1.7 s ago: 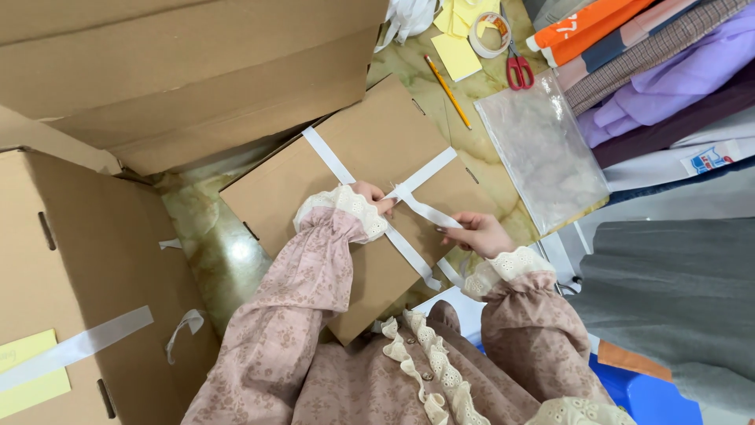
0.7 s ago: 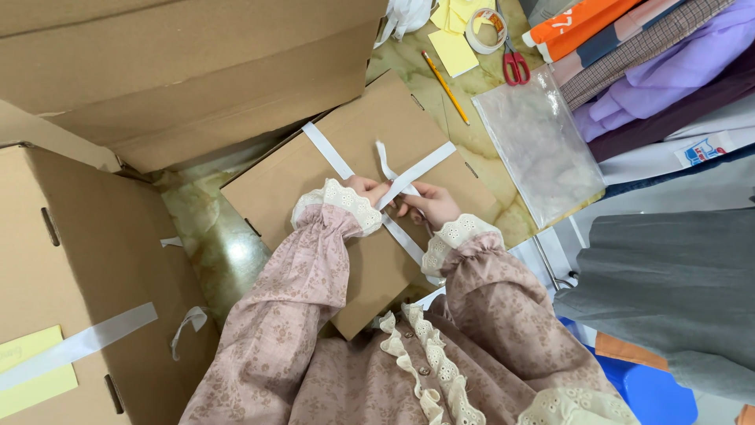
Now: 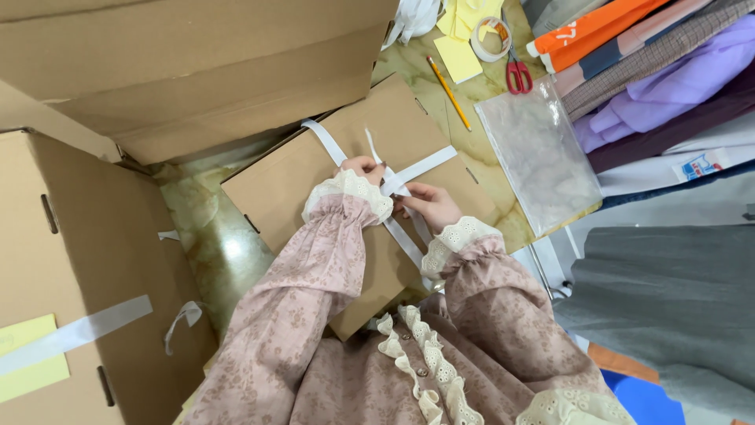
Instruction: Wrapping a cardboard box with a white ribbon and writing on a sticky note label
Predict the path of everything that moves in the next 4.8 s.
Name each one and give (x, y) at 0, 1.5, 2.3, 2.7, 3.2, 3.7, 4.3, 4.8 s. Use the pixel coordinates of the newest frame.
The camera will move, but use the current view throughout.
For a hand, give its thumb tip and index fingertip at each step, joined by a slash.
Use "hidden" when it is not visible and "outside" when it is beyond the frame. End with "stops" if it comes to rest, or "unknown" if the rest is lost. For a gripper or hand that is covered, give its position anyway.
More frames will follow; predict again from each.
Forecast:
white ribbon: (393, 184) (392, 201) (393, 204) (396, 207) (397, 209) (406, 215) (393, 210) (385, 194)
left hand: (387, 166)/(382, 171) (393, 226)/(384, 234) (436, 266)/(429, 281) (433, 266)/(432, 276) (452, 279)/(447, 293) (439, 245)/(438, 265) (398, 198)/(403, 218) (330, 177)/(325, 173)
right hand: (397, 199)/(395, 190) (371, 135)/(374, 136) (363, 137)/(368, 137) (363, 133)/(367, 133) (361, 126)/(364, 124) (349, 133)/(351, 133) (402, 199)/(363, 194) (379, 179)/(387, 194)

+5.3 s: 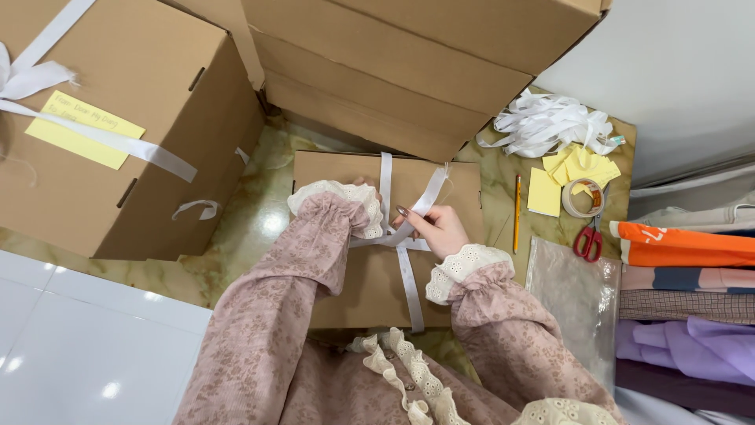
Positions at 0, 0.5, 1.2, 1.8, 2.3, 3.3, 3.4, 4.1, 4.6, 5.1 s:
white ribbon: (398, 237) (395, 239) (391, 241) (385, 236) (385, 228) (381, 244) (379, 242) (379, 233) (382, 241) (396, 240)
left hand: (376, 220)/(376, 207) (372, 224)/(376, 216) (369, 225)/(379, 226) (389, 223)/(383, 241) (389, 236)/(378, 246) (375, 219)/(373, 240) (374, 219)/(372, 242) (385, 227)/(376, 236) (386, 237)/(381, 247) (379, 236)/(376, 236)
right hand: (400, 212)/(396, 222) (397, 210)/(393, 217) (391, 216)/(387, 222) (379, 212)/(374, 216) (372, 203)/(370, 208) (395, 244)/(388, 238) (393, 248)/(386, 242) (387, 249)/(378, 234) (383, 244)/(383, 246) (425, 231)/(431, 242)

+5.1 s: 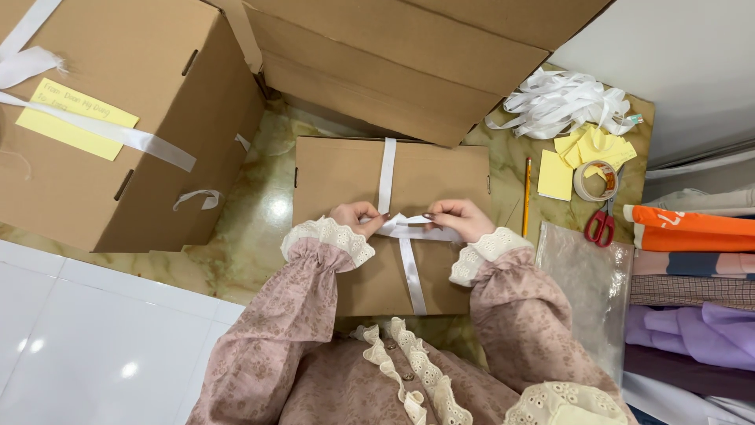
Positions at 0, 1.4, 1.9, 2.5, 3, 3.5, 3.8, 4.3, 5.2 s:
white ribbon: (401, 226) (391, 224) (392, 229) (383, 226) (378, 226) (385, 225) (389, 224) (394, 227) (397, 222)
left hand: (384, 221)/(380, 222) (360, 248)/(350, 257) (368, 231)/(360, 238) (362, 230)/(358, 228) (354, 224)/(352, 218) (370, 229)/(377, 204) (393, 231)/(389, 218) (389, 219)/(389, 228) (404, 216)/(409, 233)
right hand: (431, 216)/(437, 227) (461, 174)/(469, 164) (386, 242)/(374, 221) (381, 219)/(370, 220) (371, 223)/(369, 220) (376, 222)/(378, 219) (384, 221)/(383, 218) (418, 223)/(415, 207) (405, 202)/(407, 201)

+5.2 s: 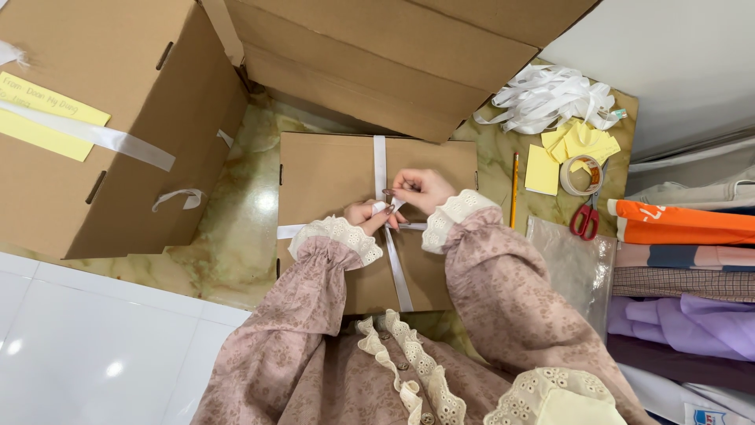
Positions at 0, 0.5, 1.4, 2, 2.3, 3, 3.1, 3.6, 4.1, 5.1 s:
white ribbon: (387, 215) (383, 214) (384, 213) (384, 207) (387, 210) (385, 213) (385, 215) (385, 215) (387, 219) (385, 231)
left hand: (393, 209)/(398, 226) (382, 191)/(397, 194) (376, 198)/(391, 205) (388, 197)/(387, 217) (383, 206)/(388, 205) (377, 214)/(375, 214) (375, 218)/(375, 216) (381, 225)/(377, 217) (382, 218)/(383, 214) (380, 239)/(378, 238)
right hand: (394, 195)/(396, 194) (403, 196)/(401, 215) (394, 205)/(390, 214) (387, 210)/(380, 212) (386, 214)/(383, 222) (389, 215)/(390, 207) (390, 212)/(388, 210) (394, 207)/(391, 208) (389, 210)/(385, 211) (386, 218)/(384, 219)

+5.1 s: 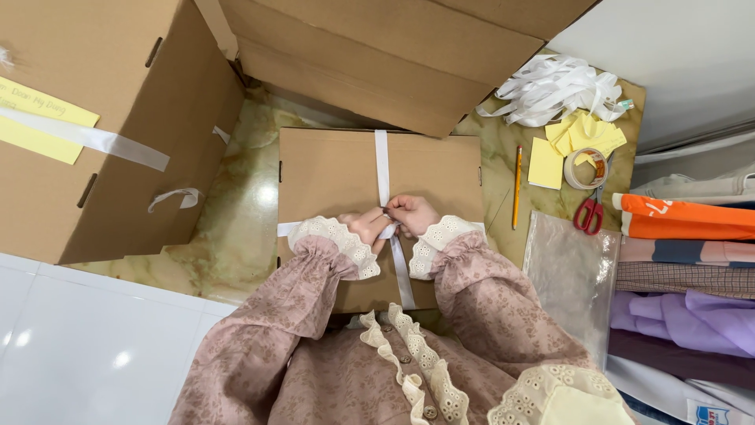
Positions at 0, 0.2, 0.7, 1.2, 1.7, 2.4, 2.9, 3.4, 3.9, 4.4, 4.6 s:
left hand: (383, 234)/(381, 233) (387, 231)/(388, 228) (387, 224)/(385, 225) (389, 217)/(382, 228) (388, 213)/(378, 231) (368, 212)/(367, 221) (361, 215)/(363, 222) (359, 215)/(361, 220) (379, 235)/(383, 207) (410, 222)/(409, 193) (412, 216)/(413, 186)
right hand: (389, 212)/(387, 213) (389, 211)/(387, 212) (385, 200)/(382, 197) (411, 195)/(418, 185) (397, 225)/(399, 227) (416, 227)/(416, 232) (422, 227)/(422, 230) (424, 224)/(425, 225) (420, 230)/(414, 215) (502, 205)/(501, 201) (531, 200)/(542, 195)

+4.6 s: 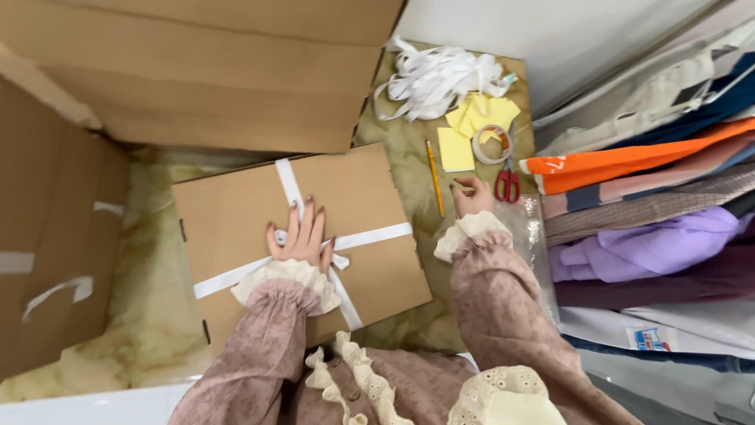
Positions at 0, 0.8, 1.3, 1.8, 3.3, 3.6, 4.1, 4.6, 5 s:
yellow sticky note: hidden hidden hidden (483, 108) (348, 218) stops
yellow pencil: (435, 178) (435, 178) (435, 178) (435, 178) (435, 178) (440, 176) (467, 186) (381, 191) (384, 190)
left hand: (333, 239)/(323, 210) (337, 224)/(328, 197) (337, 220)/(329, 192) (336, 225)/(328, 199) (339, 249)/(331, 222) (341, 248)/(330, 220) (338, 260)/(328, 229) stops
right hand: (449, 188)/(457, 181) (472, 129)/(484, 118) (474, 124)/(485, 109) (485, 123)/(488, 101) (442, 191)/(451, 181) (438, 199)/(443, 197) (428, 180)/(437, 181) (347, 179)/(333, 186) (333, 185)/(334, 202)

